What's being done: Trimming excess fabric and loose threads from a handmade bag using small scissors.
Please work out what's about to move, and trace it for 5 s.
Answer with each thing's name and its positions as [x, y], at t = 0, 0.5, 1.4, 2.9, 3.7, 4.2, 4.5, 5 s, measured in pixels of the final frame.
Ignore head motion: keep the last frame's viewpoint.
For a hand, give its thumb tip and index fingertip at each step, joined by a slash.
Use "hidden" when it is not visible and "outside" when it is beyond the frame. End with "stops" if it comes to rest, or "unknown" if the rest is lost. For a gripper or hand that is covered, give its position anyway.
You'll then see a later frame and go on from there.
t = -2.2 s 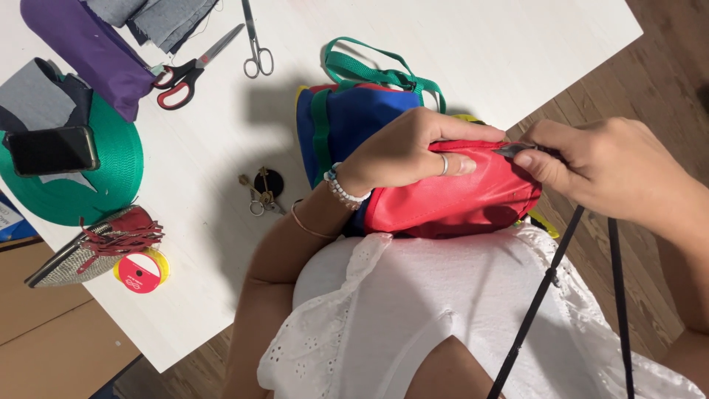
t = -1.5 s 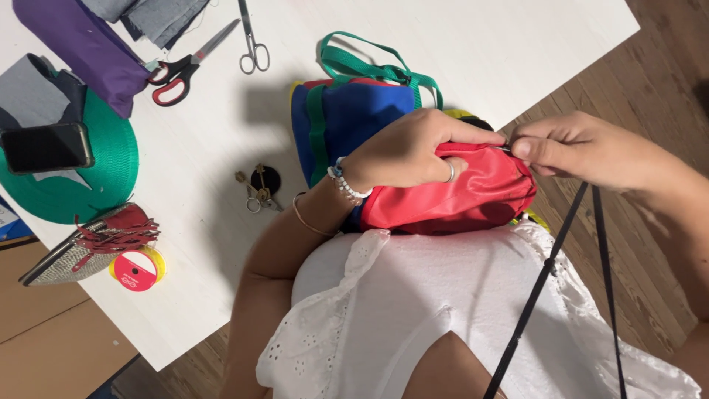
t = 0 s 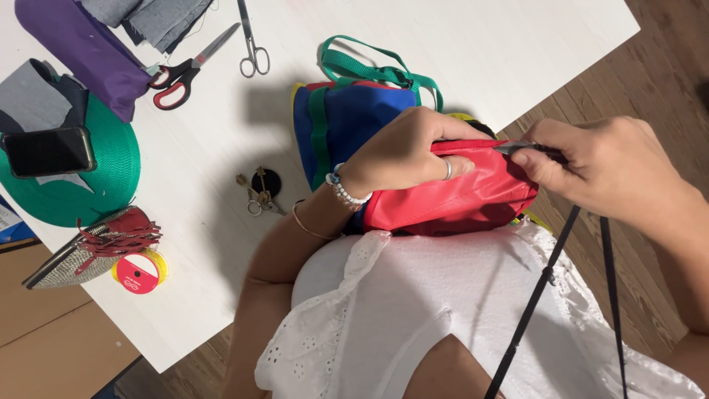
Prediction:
small thread snips on black cord: [534, 151] [531, 151] [529, 153] [529, 145] [524, 150] [595, 146] [563, 147] [529, 149]
left hand: [473, 166]/[492, 148] [473, 166]/[494, 149] [470, 155]/[457, 162] [479, 153]/[464, 162] [479, 157]/[453, 162] [477, 150]/[438, 154] [476, 152]/[440, 158] [477, 149]/[476, 153]
right hand: [523, 158]/[544, 153] [520, 159]/[550, 158] [519, 179]/[528, 147] [515, 154]/[525, 162] [510, 156]/[532, 173] [594, 161]/[563, 156] unknown

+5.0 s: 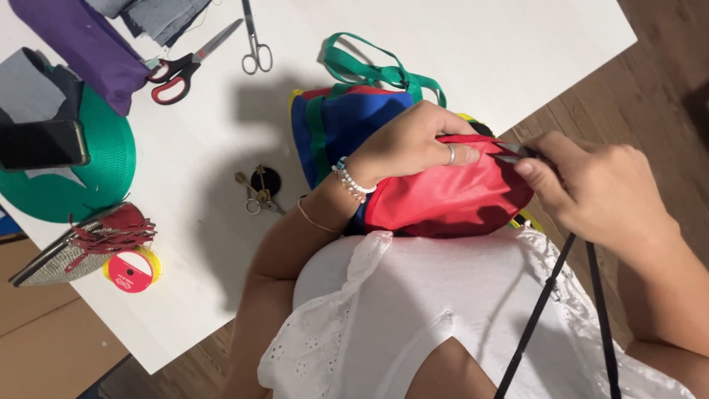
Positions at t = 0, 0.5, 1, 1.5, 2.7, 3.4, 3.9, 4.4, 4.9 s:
multicolored fabric bag with green straps: [412, 160] [410, 160] [416, 161] [417, 162] [419, 161] [429, 160] [430, 160] [427, 161] [422, 162]
small thread snips on black cord: [528, 156] [520, 147] [519, 153] [520, 154] [519, 158] [528, 171] [536, 172] [536, 171] [531, 168]
left hand: [479, 155]/[477, 159] [475, 151]/[444, 156] [477, 158]/[442, 160] [475, 161]/[435, 152] [477, 169]/[447, 169] [493, 163]/[452, 170] [482, 153]/[454, 165] [482, 147]/[452, 156] [481, 148]/[447, 158]
right hand: [528, 160]/[537, 152] [510, 151]/[539, 152] [511, 151]/[533, 173] [506, 147]/[531, 179] [514, 164]/[533, 160] [523, 177]/[534, 166] [525, 183]/[531, 174] [528, 177]/[560, 175] [527, 174]/[559, 175]

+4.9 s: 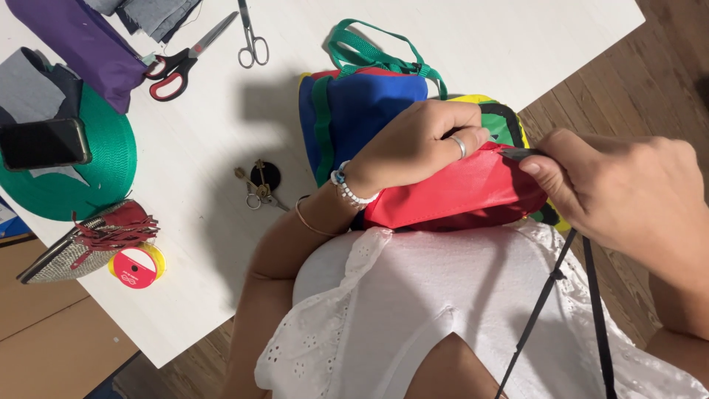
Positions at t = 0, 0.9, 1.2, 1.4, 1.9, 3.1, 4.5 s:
small thread snips on black cord: [534, 155] [535, 151] [533, 150] [534, 149] [532, 149] [528, 112] [524, 139]
left hand: [481, 135]/[447, 146] [480, 132]/[451, 149] [481, 132]/[450, 147] [481, 133]/[449, 146] [481, 132]/[454, 149] [478, 146]/[462, 149] [469, 133]/[465, 148]
right hand: [530, 161]/[564, 162] [528, 158]/[562, 157] [526, 158]/[562, 156] [526, 157]/[563, 156] [521, 151]/[561, 155] [499, 121]/[496, 122] [515, 148]/[550, 141]

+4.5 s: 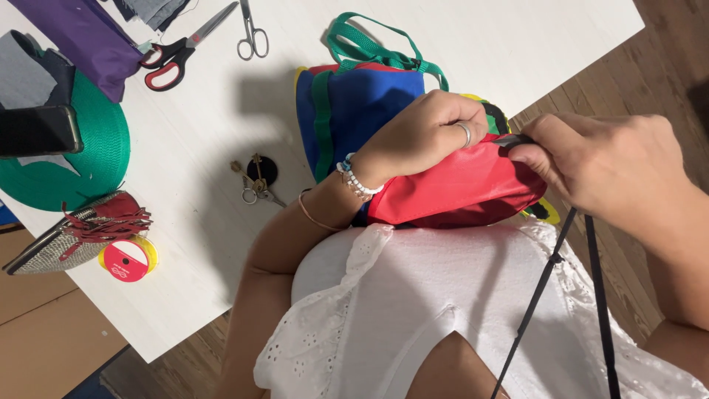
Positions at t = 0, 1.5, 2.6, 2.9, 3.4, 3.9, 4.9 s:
multicolored fabric bag with green straps: [420, 146] [418, 148] [414, 144] [416, 145] [418, 147] [416, 146] [406, 114]
small thread snips on black cord: [525, 141] [522, 147] [523, 145] [525, 147] [523, 155] [507, 145] [527, 108]
left hand: [471, 133]/[467, 148] [484, 157]/[457, 158] [483, 172]/[451, 155] [472, 166]/[450, 150] [481, 168]/[446, 147] [480, 170]/[446, 146] [437, 118]/[435, 81]
right hand: [516, 150]/[551, 143] [512, 155]/[552, 151] [516, 155]/[537, 145] [508, 142]/[532, 173] [516, 167]/[543, 156] [490, 155]/[533, 146] [496, 106]/[498, 106]

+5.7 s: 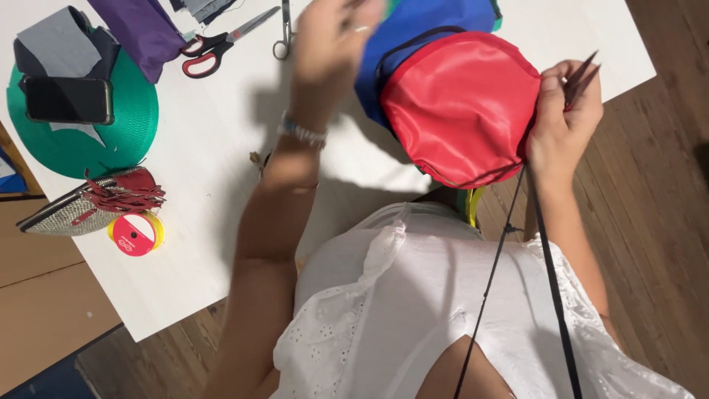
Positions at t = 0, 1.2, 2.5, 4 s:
multicolored fabric bag with green straps: [443, 83] [432, 86] [428, 134] [421, 130]
small thread snips on black cord: [577, 84] [545, 100] [550, 112] [529, 156]
left hand: [382, 15]/[367, 44] [365, 156]/[366, 158] [472, 138]/[461, 148] [484, 119]/[440, 106]
right hand: [553, 78]/[548, 79] [521, 94]/[517, 88] [506, 134]/[512, 119] [520, 171]/[538, 147]

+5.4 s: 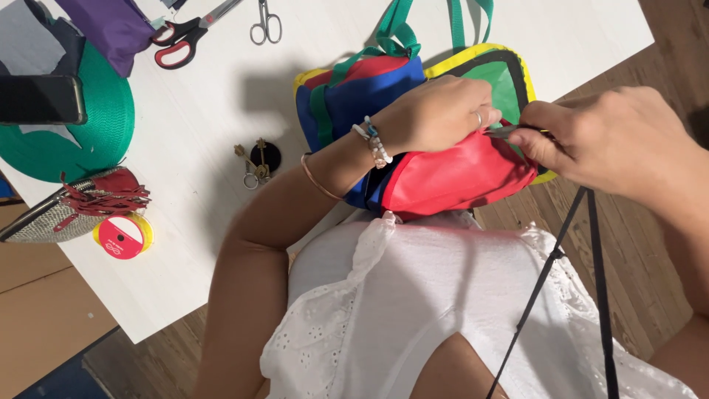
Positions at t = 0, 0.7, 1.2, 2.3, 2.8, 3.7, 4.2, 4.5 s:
multicolored fabric bag with green straps: [418, 133] [422, 135] [423, 136] [426, 133] [397, 116] [415, 134] stops
small thread snips on black cord: [521, 134] [515, 148] [514, 140] [536, 122] [501, 99] [524, 121] [513, 132] [514, 131]
left hand: [495, 113]/[469, 120] [497, 113]/[472, 122] [502, 111]/[472, 121] [482, 121]/[475, 125] [451, 125]/[454, 116] [471, 111]/[454, 122] [473, 110]/[472, 125] [479, 112]/[477, 124]
right hand: [520, 139]/[543, 123] [509, 155]/[526, 135] [512, 150]/[538, 125] [494, 132]/[501, 130] [474, 95]/[474, 86] [528, 131]/[530, 118] [509, 136]/[550, 134] [511, 134]/[551, 134]

